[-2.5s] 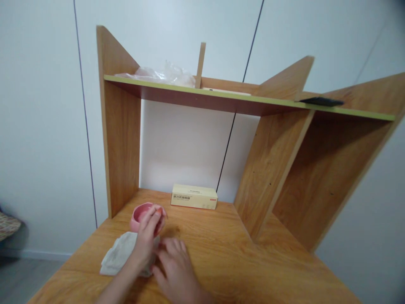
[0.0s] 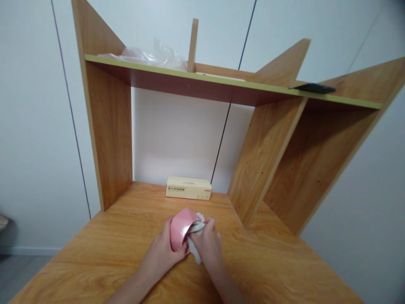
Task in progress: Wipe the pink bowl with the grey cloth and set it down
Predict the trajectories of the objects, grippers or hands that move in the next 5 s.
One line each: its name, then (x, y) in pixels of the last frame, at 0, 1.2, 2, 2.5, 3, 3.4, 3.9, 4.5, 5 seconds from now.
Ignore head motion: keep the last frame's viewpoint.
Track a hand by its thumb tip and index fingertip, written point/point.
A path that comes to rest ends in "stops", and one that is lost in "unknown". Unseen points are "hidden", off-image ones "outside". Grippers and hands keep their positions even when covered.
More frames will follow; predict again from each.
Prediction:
pink hexagonal bowl: (182, 228) (184, 232) (184, 233) (187, 225) (183, 230) (183, 233) (187, 223) (185, 230) (188, 222)
grey cloth: (196, 237) (199, 239) (199, 244) (197, 242) (197, 245) (197, 248) (196, 246) (197, 250) (194, 250)
left hand: (184, 244)/(178, 220) (187, 245)/(175, 212) (183, 248)/(181, 218) (185, 240)/(168, 209) (181, 246)/(177, 215) (181, 245)/(179, 215) (188, 246)/(176, 214) (181, 250)/(179, 214) (188, 244)/(174, 211)
right hand: (192, 228)/(202, 226) (201, 229)/(209, 206) stops

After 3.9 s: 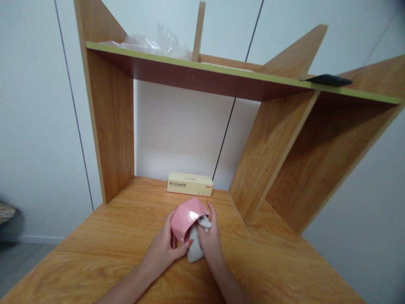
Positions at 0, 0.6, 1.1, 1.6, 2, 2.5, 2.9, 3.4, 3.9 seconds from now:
grey cloth: (196, 240) (198, 244) (194, 244) (197, 247) (196, 245) (198, 249) (195, 248) (196, 250) (196, 246)

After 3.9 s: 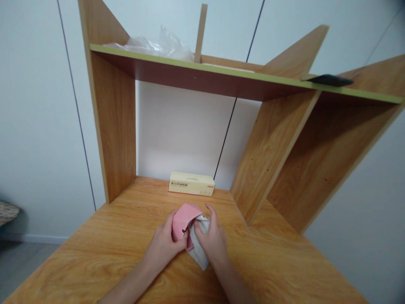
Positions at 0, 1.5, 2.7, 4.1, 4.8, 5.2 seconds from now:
pink hexagonal bowl: (186, 222) (188, 220) (189, 224) (190, 225) (197, 218) (190, 223)
grey cloth: (199, 245) hidden (201, 248) (202, 249) (198, 249) (199, 254)
left hand: (185, 234)/(179, 212) (184, 235)/(180, 206) (191, 240)/(184, 210) (186, 242)/(184, 209) (192, 243)/(180, 207) (187, 242)/(182, 212)

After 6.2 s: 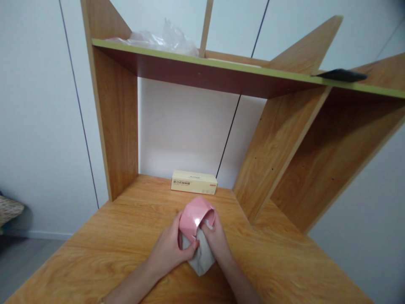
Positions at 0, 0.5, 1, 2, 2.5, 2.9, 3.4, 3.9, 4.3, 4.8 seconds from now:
pink hexagonal bowl: (196, 217) (193, 226) (195, 217) (166, 201) (205, 205) (226, 214) stops
grey cloth: (201, 253) (207, 249) (202, 249) (186, 249) (186, 249) (186, 249) (185, 249) (195, 257) (214, 271) (221, 278)
left hand: (193, 243)/(186, 209) (186, 248)/(185, 207) (193, 239)/(183, 207) (162, 205)/(159, 211) (178, 212)/(180, 208) (169, 211)/(172, 219) (173, 216)/(173, 226) (175, 222)/(175, 233) (175, 224)/(175, 234) (193, 245)/(195, 252)
right hand: (202, 220)/(203, 209) (208, 220)/(213, 201) (210, 219)/(215, 203) (195, 208)/(194, 201) (220, 207)/(213, 201) (238, 213)/(233, 218) (203, 223)/(201, 221) (223, 261)/(222, 232) outside (254, 291)/(261, 301)

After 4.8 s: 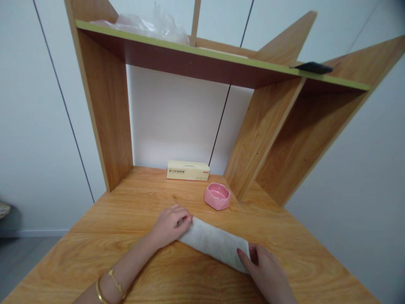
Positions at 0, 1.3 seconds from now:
grey cloth: (215, 243) (183, 227)
left hand: (190, 220)/(192, 226) (171, 203)/(173, 198)
right hand: (240, 250)/(246, 256) (198, 228)/(203, 209)

